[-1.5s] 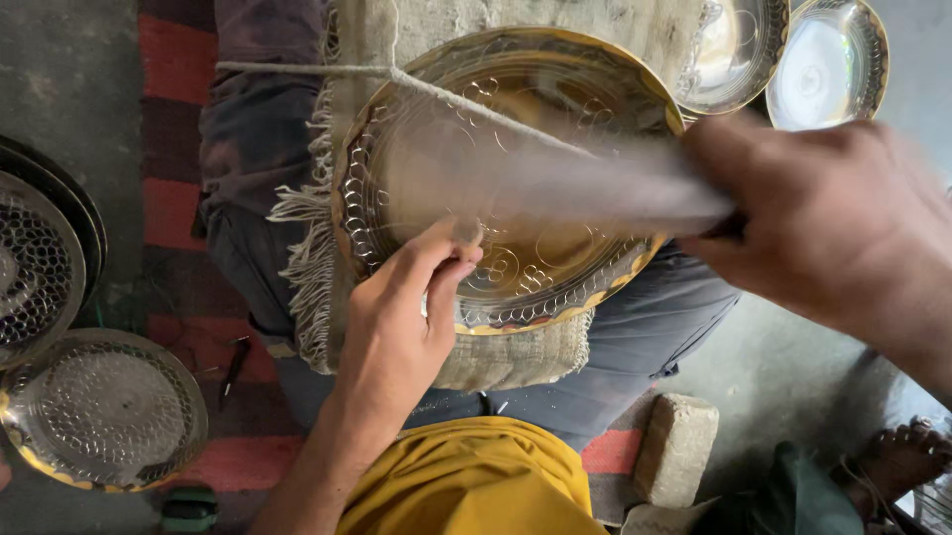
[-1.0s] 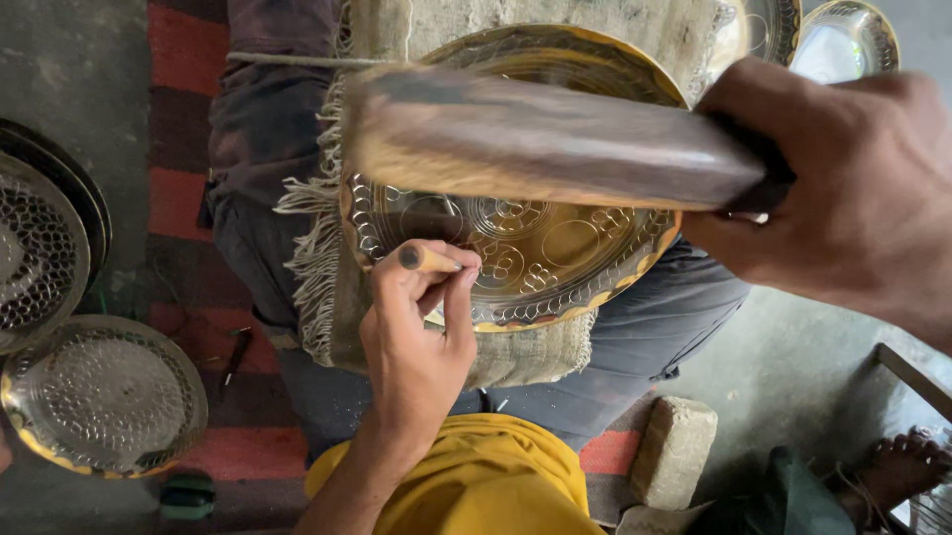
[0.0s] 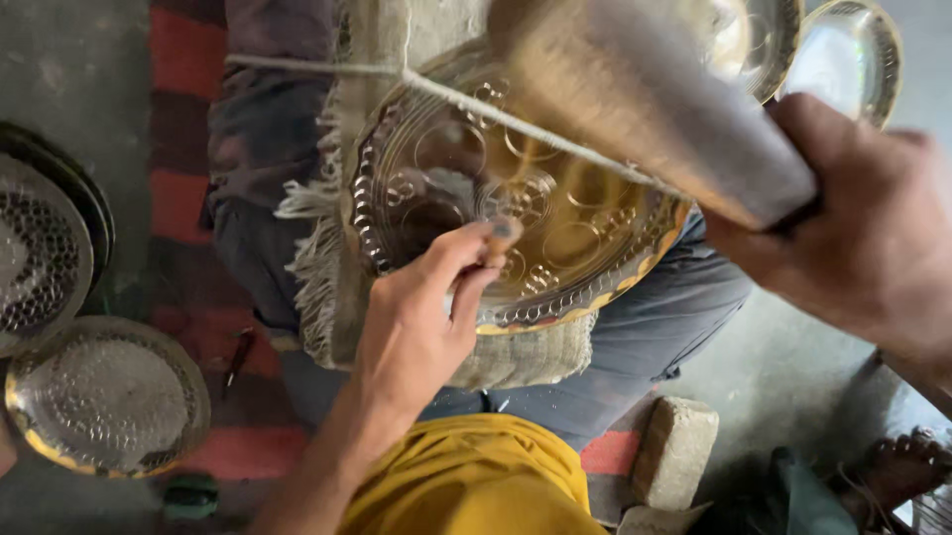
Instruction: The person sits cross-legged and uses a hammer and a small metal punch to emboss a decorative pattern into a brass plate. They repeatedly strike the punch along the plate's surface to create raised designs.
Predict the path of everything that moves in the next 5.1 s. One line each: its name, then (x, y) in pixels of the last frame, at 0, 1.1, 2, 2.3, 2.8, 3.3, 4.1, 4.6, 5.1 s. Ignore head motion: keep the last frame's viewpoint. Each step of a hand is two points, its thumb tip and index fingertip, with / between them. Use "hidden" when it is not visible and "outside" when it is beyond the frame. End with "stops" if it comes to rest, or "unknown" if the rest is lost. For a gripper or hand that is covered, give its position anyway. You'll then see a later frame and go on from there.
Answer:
dark wooden mallet stick: (662, 111) (642, 379) (651, 347) (808, 263) (644, 321) (802, 265) (544, 210) (744, 219) (641, 347)
wooden-handled metal punch: (497, 242) (577, 329) (583, 311) (566, 269) (575, 309) (485, 243) (480, 263) (560, 265) (578, 324)
left hand: (491, 270)/(490, 229) (515, 304)/(562, 318) (501, 286)/(583, 289) (501, 272)/(563, 251) (499, 286)/(577, 290) (486, 262)/(491, 226) (488, 268)/(476, 239) (510, 287)/(558, 243) (511, 301)/(576, 308)
right hand: (717, 201)/(762, 164) (601, 372)/(618, 378) (630, 357)/(656, 364) (677, 322)/(691, 324) (635, 351)/(662, 358) (660, 333)/(682, 317) (664, 193)/(692, 161) (700, 280)/(722, 269) (623, 353)/(641, 368)

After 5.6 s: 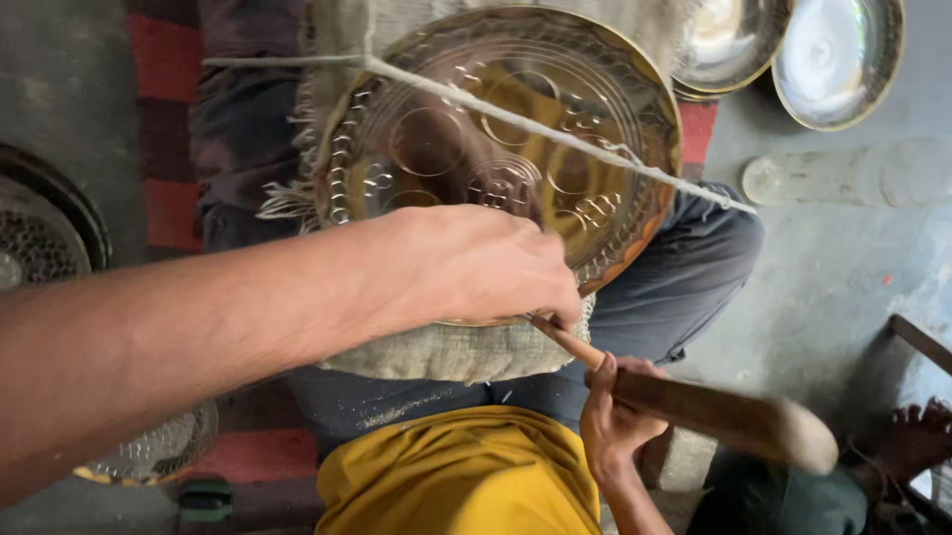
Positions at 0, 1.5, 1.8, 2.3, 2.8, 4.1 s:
dark wooden mallet stick: (711, 413) (633, 208) (584, 125) (480, 130) (642, 230) (664, 304)
wooden-handled metal punch: (567, 340) (529, 240) (455, 251) (464, 243) (547, 260) (594, 299)
left hand: (501, 307)/(549, 321) (506, 265)/(526, 216) (483, 267)/(459, 239) (487, 268)/(472, 245) (503, 271)/(560, 239) (505, 265)/(600, 271)
right hand: (604, 355)/(605, 368) (699, 263)/(734, 231) (695, 197)/(726, 157) (669, 188)/(670, 138) (689, 259)/(734, 229) (658, 307)/(681, 305)

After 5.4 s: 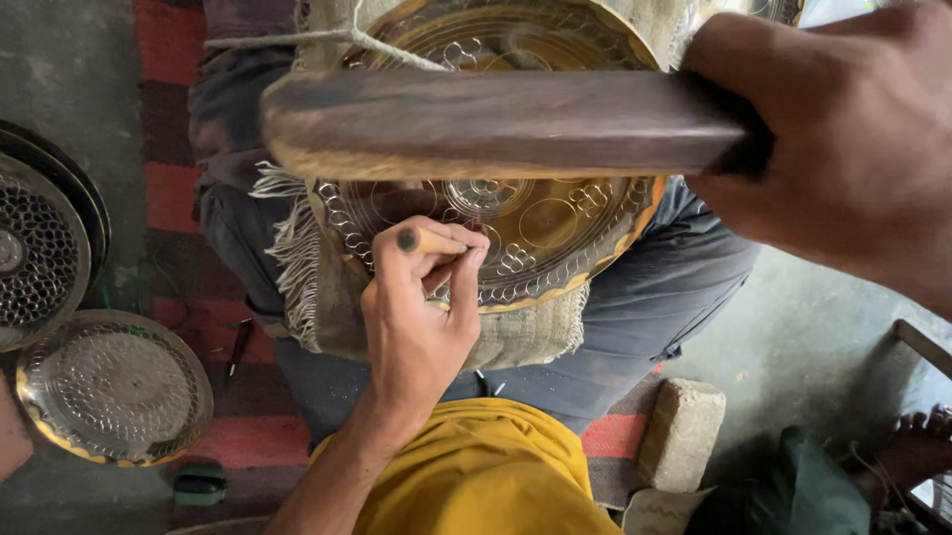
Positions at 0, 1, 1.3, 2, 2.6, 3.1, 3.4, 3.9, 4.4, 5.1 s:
dark wooden mallet stick: (518, 125) (537, 162) (624, 191) (756, 319) (790, 271) (641, 129) (502, 137) (461, 170) (405, 173) (553, 206)
wooden-handled metal punch: (436, 242) (501, 223) (542, 234) (586, 241) (593, 265) (521, 220) (456, 221) (431, 251) (438, 245) (519, 248)
left hand: (477, 252)/(447, 236) (502, 256)/(502, 224) (518, 254)/(544, 205) (533, 253)/(605, 222) (503, 241)/(595, 244) (501, 250)/(510, 209) (483, 245)/(463, 222) (479, 250)/(442, 234) (484, 250)/(457, 239) (515, 250)/(523, 217)
right hand: (689, 141)/(700, 105) (681, 148)/(706, 118) (713, 223)/(740, 197) (641, 307)/(662, 307) (683, 285)/(700, 295) (712, 206)/(739, 161) (679, 151)/(684, 108) (638, 150)/(633, 84) (638, 145)/(594, 94) (711, 197)/(736, 150)

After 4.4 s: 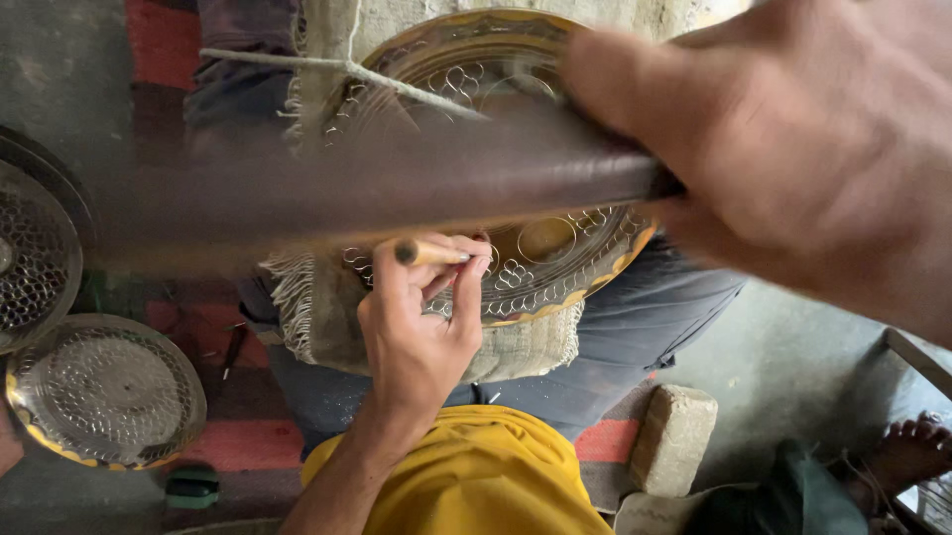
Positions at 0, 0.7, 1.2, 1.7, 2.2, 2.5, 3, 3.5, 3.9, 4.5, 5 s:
dark wooden mallet stick: (402, 186) (549, 216) (769, 183) (743, 350) (777, 422) (668, 310) (734, 199) (436, 140) (502, 134) (815, 270) (798, 236)
wooden-handled metal punch: (434, 254) (515, 257) (567, 259) (611, 279) (597, 322) (596, 295) (557, 237) (456, 233) (458, 207) (606, 282) (580, 236)
left hand: (480, 259)/(453, 248) (511, 260)/(520, 227) (511, 268)/(565, 239) (518, 246)/(602, 254) (533, 273)/(581, 304) (521, 244)/(576, 266) (514, 242)/(553, 210) (483, 251)/(463, 226) (482, 221)/(462, 195) (509, 242)/(600, 251) (516, 237)/(579, 223)
right hand: (635, 162)/(592, 111) (707, 211)/(732, 166) (685, 282)/(713, 266) (633, 328)/(649, 328) (636, 334)/(650, 340) (634, 322)/(652, 337) (731, 260)/(755, 245) (691, 177)/(697, 147) (720, 201)/(733, 143) (683, 294)/(688, 308) (708, 275)/(749, 280)

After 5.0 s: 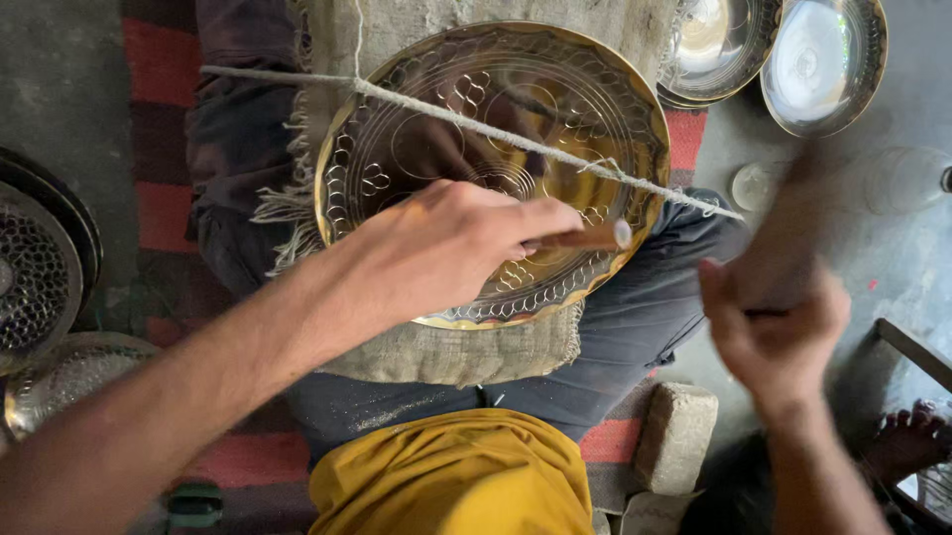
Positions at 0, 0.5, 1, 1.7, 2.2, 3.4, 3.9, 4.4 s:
dark wooden mallet stick: (788, 230) (638, 222) (817, 185) (575, 175) (840, 155) (812, 137) (844, 121) (839, 146)
wooden-handled metal punch: (577, 238) (559, 248) (574, 243) (471, 232) (586, 246) (221, 118) (225, 171) (449, 219)
left hand: (514, 241)/(575, 224) (521, 254)/(564, 221) (511, 248)/(572, 221) (484, 251)/(475, 222) (515, 247)/(580, 221) (343, 110)/(208, 37) (346, 146)/(235, 102) (475, 181)/(471, 169)
right hand: (703, 272)/(743, 275) (694, 272)/(727, 254) (734, 258)/(765, 257) (727, 188)/(745, 148) (676, 282)/(692, 279) (624, 242)/(644, 248) (683, 178)/(701, 166) (670, 207)/(707, 205)

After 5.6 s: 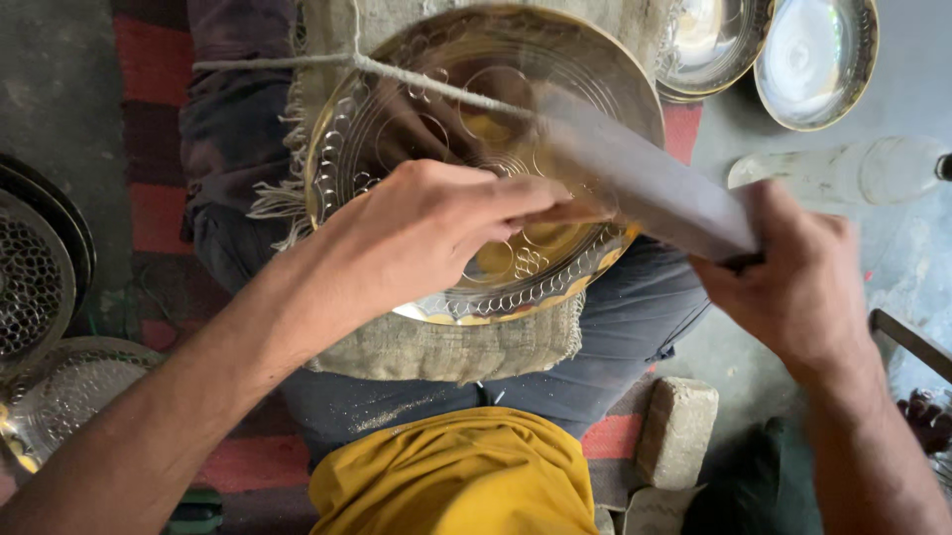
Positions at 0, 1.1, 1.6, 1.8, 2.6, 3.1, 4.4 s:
dark wooden mallet stick: (647, 178) (608, 173) (714, 279) (733, 275) (589, 206) (566, 213) (765, 385)
wooden-handled metal punch: (558, 215) (545, 224) (576, 254) (581, 289) (452, 263) hidden (595, 316)
left hand: (499, 225)/(565, 190) (472, 228)/(544, 198) (521, 256)/(586, 240) (488, 253)/(570, 257) (480, 263)/(468, 241) (477, 264)/(468, 244) (529, 269)/(585, 296)
right hand: (693, 247)/(730, 215) (672, 252)/(703, 234) (635, 304)/(645, 307) (638, 304)/(643, 307) (704, 197)/(729, 170) (708, 217)/(723, 178) (644, 326)/(662, 331)

